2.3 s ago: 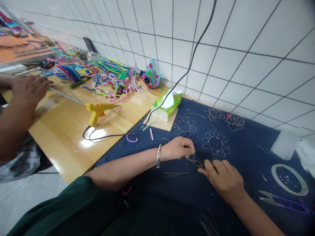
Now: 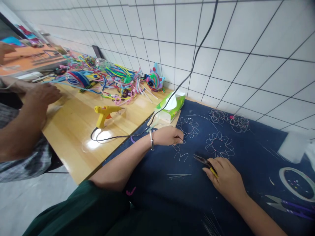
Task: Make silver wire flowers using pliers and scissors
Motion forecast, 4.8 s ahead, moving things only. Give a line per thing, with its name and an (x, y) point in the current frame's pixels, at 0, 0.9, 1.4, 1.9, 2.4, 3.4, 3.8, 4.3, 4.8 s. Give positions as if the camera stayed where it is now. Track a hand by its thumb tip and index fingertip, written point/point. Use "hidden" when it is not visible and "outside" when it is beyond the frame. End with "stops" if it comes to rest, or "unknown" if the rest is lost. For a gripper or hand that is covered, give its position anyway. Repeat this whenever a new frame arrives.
short bent silver wire: hidden (187, 137) (191, 145) (194, 154) stops
left hand: (181, 142)/(180, 144) (184, 137)/(193, 136) (192, 142)/(191, 144) (197, 148)/(195, 150) stops

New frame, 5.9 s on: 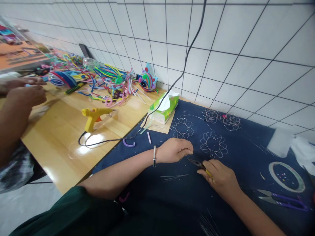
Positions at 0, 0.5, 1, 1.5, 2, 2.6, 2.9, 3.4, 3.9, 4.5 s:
short bent silver wire: (188, 156) (188, 155) (188, 151) (188, 157) (189, 158) (189, 159) (189, 158) (188, 156) (187, 156) (188, 148)
left hand: (192, 151)/(192, 155) (191, 150)/(191, 154) (189, 146)/(187, 149) (191, 150)/(189, 153) (193, 153)/(190, 156) (193, 153)/(190, 156) (192, 151)/(190, 155) (193, 150)/(192, 153) (192, 151)/(193, 154) (190, 143)/(189, 147)
right hand: (202, 172)/(203, 165) (202, 171)/(203, 164) (203, 169)/(208, 159) (202, 171)/(203, 161) (205, 169)/(203, 161) (204, 169)/(203, 163) (202, 170)/(204, 163) (200, 171)/(203, 164) (199, 172)/(202, 167) (201, 171)/(204, 164)

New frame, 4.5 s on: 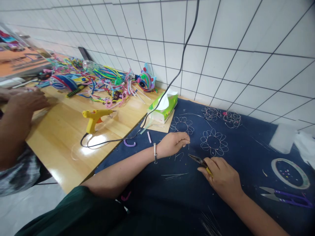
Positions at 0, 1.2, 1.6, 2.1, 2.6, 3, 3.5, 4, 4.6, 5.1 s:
short bent silver wire: (188, 146) (181, 147) (179, 148) (178, 149) (178, 149) (178, 149) hidden hidden hidden hidden
short bent silver wire: hidden hidden hidden hidden (173, 140) (172, 140) (183, 148) (187, 154) stops
left hand: (189, 141)/(189, 145) (184, 144)/(183, 146) (180, 144)/(182, 145) (171, 140)/(170, 141) (171, 140)/(171, 141) (173, 136)/(177, 138) (183, 143)/(183, 144) (188, 150)/(186, 151) stops

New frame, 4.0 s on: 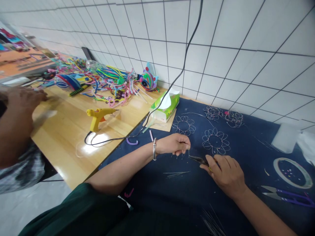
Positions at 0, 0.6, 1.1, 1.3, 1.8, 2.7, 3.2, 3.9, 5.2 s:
left hand: (190, 148)/(188, 150) (190, 148)/(188, 150) (189, 149)/(188, 151) (189, 149)/(188, 151) (191, 150)/(192, 154) (191, 151)/(193, 155) (192, 152)/(194, 156) (192, 149)/(190, 151) (195, 152)/(192, 155)
right hand: (206, 168)/(207, 157) (205, 167)/(207, 157) (206, 168)/(207, 159) (206, 169)/(206, 160) (203, 169)/(205, 163) (204, 169)/(205, 163) (203, 170)/(206, 166) (205, 170)/(206, 159) (204, 170)/(205, 161)

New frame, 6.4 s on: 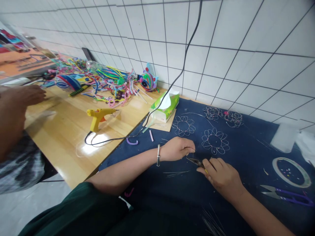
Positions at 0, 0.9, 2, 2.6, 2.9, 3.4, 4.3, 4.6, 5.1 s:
yellow-handled pliers: (202, 165) (202, 168) (201, 165) (201, 165) (201, 165) (206, 160) stops
short bent silver wire: (190, 155) (190, 157) (176, 145) (176, 149) (176, 149) hidden hidden hidden hidden
short bent silver wire: hidden hidden hidden hidden (177, 139) (187, 148) (191, 151) stops
left hand: (194, 150)/(194, 153) (194, 154)/(195, 156) (174, 142)/(175, 143) (171, 138)/(174, 138) (174, 138)/(182, 138) (189, 143)/(187, 144) (194, 144)/(190, 146) stops
right hand: (202, 170)/(204, 161) (200, 172)/(202, 168) (200, 170)/(202, 163) (201, 169)/(202, 163) (201, 169)/(202, 163) (205, 165)/(208, 156) (208, 166)/(209, 157) stops

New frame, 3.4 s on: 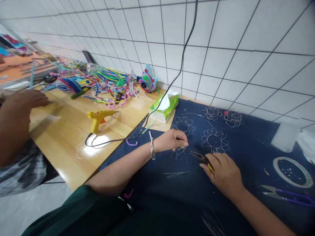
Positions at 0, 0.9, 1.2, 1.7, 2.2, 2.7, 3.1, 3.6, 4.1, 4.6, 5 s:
short bent silver wire: (186, 149) (191, 152) (190, 153) (190, 153) (190, 154) (190, 153) (189, 154) (189, 154) (190, 153) (190, 155) (190, 156)
left hand: (188, 144)/(186, 145) (193, 145)/(189, 147) (193, 145)/(189, 147) (193, 147)/(190, 149) (193, 148)/(190, 150) (194, 147)/(190, 149) (193, 149)/(190, 150) (193, 148)/(189, 150) (193, 145)/(190, 148) (194, 147)/(191, 150) (195, 148)/(191, 151)
right hand: (205, 165)/(207, 157) (208, 166)/(209, 157) (208, 166)/(209, 157) (207, 167)/(209, 158) (207, 167)/(209, 159) (205, 168)/(207, 161) (203, 169)/(205, 163) (203, 169)/(204, 162) (205, 168)/(207, 158) stops

